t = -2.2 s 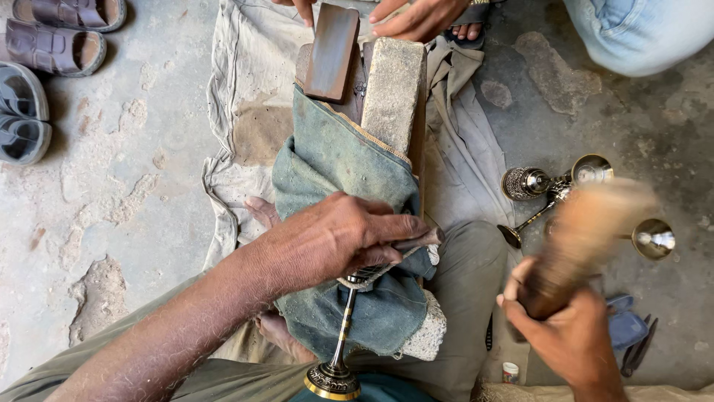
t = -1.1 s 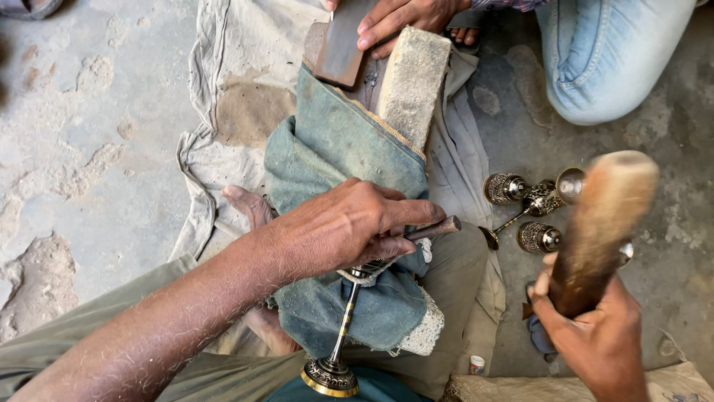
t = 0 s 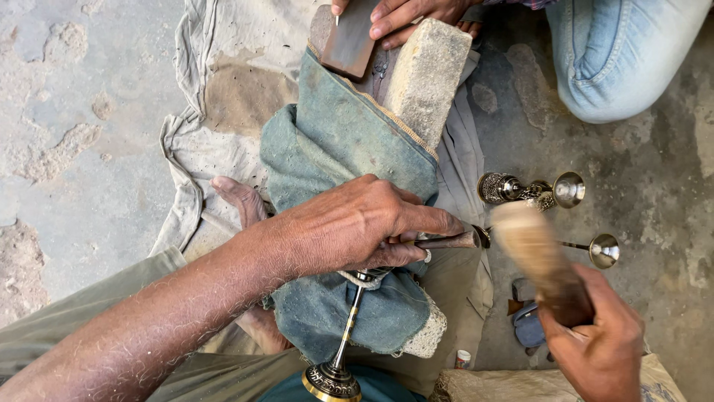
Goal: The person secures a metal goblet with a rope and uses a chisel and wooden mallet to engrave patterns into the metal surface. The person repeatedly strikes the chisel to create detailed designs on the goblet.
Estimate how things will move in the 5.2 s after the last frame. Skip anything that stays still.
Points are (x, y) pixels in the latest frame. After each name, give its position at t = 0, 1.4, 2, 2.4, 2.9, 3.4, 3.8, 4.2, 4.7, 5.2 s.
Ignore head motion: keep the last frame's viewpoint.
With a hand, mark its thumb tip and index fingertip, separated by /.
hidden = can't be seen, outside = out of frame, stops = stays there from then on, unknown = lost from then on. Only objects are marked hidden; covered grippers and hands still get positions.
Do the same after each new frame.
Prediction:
wooden mallet: (543, 266) (669, 320) (546, 272) (631, 255) (551, 270) (591, 269) (565, 254) (565, 239) (482, 242) (476, 247)
metal chisel: (444, 241) (436, 237) (433, 242) (434, 238) (430, 242) (428, 245) (417, 214) (437, 233) (436, 223) (432, 229)
left hand: (423, 265)/(458, 228) (418, 267)/(445, 230) (418, 271)/(450, 231) (415, 266)/(442, 229) (413, 267)/(446, 231) (409, 268)/(442, 236) (414, 248)/(412, 213) (432, 258)/(440, 221) (424, 250)/(447, 211) (423, 253)/(445, 215)
right hand: (544, 299)/(559, 266) (558, 313)/(572, 297) (572, 319)/(585, 283) (581, 318)/(588, 277) (562, 315)/(571, 283) (566, 311)/(569, 275) (515, 305)/(526, 279) (528, 295)/(544, 268) (502, 284)/(516, 253) (503, 288)/(513, 256)

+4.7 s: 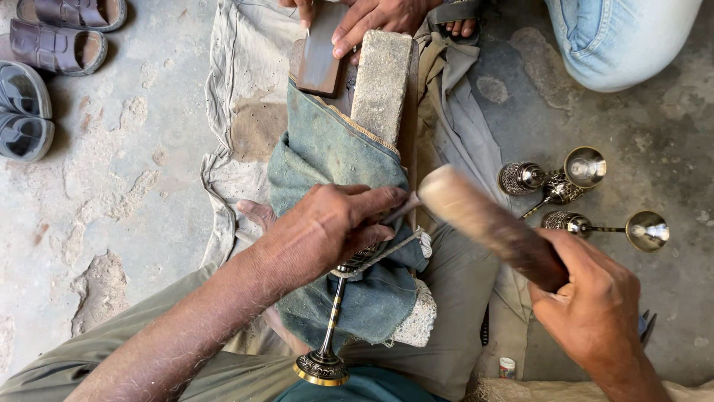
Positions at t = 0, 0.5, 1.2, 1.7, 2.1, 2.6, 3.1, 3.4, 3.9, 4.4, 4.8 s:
wooden mallet: (494, 229) (493, 236) (505, 230) (547, 216) (610, 223) (597, 241) (545, 226) (532, 151) (455, 194) (446, 159) (445, 175)
metal chisel: (399, 210) (397, 216) (401, 220) (405, 224) (402, 220) (405, 235) (354, 198) (342, 199) (351, 202) (352, 196) (356, 196)
left hand: (391, 237)/(410, 196) (390, 240)/(408, 201) (392, 241)/(409, 201) (392, 246)/(412, 212) (391, 247)/(411, 215) (393, 252)/(418, 222) (363, 227)/(345, 205) (361, 225)/(337, 211) (362, 222)/(346, 193) (363, 223)/(353, 182) (363, 223)/(356, 182)
right hand: (525, 273)/(533, 236) (531, 279)/(537, 241) (533, 277)/(537, 244) (541, 280)/(541, 241) (531, 279)/(544, 255) (520, 280)/(536, 266) (504, 287)/(518, 254) (514, 252)/(537, 195) (525, 230)/(507, 162) (515, 222)/(514, 142) (507, 228)/(505, 154)

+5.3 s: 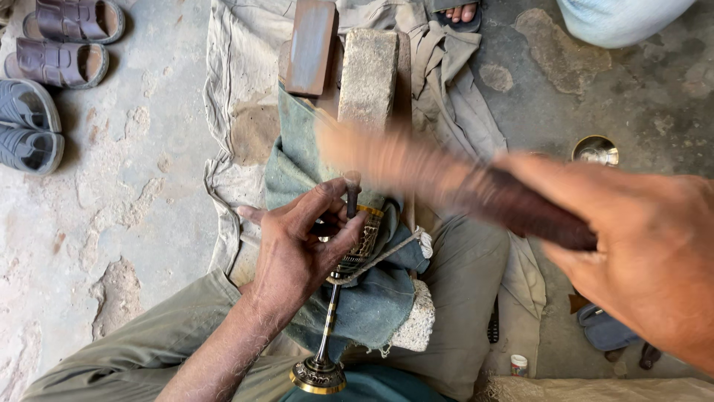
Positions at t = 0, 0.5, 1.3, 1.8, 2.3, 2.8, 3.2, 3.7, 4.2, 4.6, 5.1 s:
wooden mallet: (457, 184) (442, 174) (455, 182) (423, 161) (455, 183) (461, 139) (453, 170) (627, 148) (483, 185) (472, 214) (474, 187)
metal chisel: (353, 195) (329, 200) (343, 197) (339, 192) (344, 203) (341, 200) (342, 191) (341, 204) (362, 205) (365, 204) (370, 208)
left hand: (358, 222)/(348, 189) (355, 217)/(328, 208) (356, 216)/(338, 178) (354, 218)/(339, 185) (355, 220)/(338, 203) (358, 218)/(338, 206) (356, 216)/(338, 198) (354, 231)/(344, 193) (366, 236)/(357, 194) (367, 235)/(363, 187) (370, 239)/(370, 192)
right hand: (517, 230)/(504, 156) (546, 225)/(520, 138) (527, 213)/(499, 127) (521, 220)/(498, 135) (529, 216)/(506, 147) (540, 227)/(527, 158) (519, 213)/(507, 127) (562, 223)/(589, 144) (523, 267)/(545, 221) (528, 262)/(546, 232) (530, 263)/(558, 238)

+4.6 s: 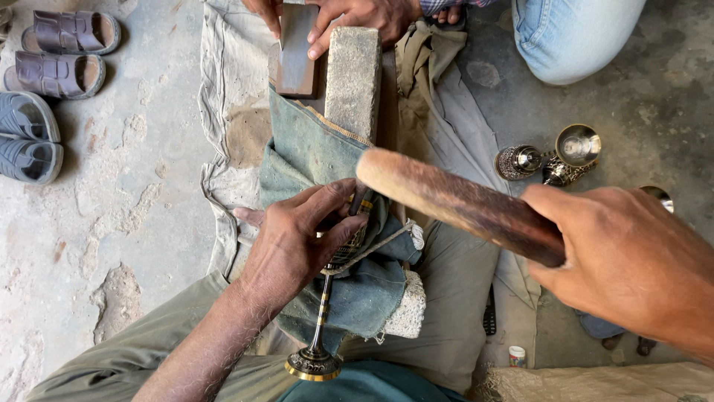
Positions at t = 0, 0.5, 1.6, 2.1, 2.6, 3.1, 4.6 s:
wooden mallet: (463, 207) (463, 181) (519, 151) (538, 158) (527, 207) (503, 167) (639, 250)
metal chisel: (358, 199) (363, 202) (367, 205) (370, 210) (369, 197) (351, 195) (396, 230)
left hand: (361, 229)/(356, 183) (363, 232)/(362, 187) (363, 233)/(366, 192) (368, 235)/(371, 200) (373, 228)/(370, 191) (362, 225)/(345, 205) (373, 252)/(407, 219)
right hand: (518, 251)/(534, 221) (521, 252)/(546, 227) (515, 256)/(535, 221) (519, 261)/(542, 233) (530, 283)/(542, 248) (561, 231)/(566, 185) (529, 317)/(546, 309)

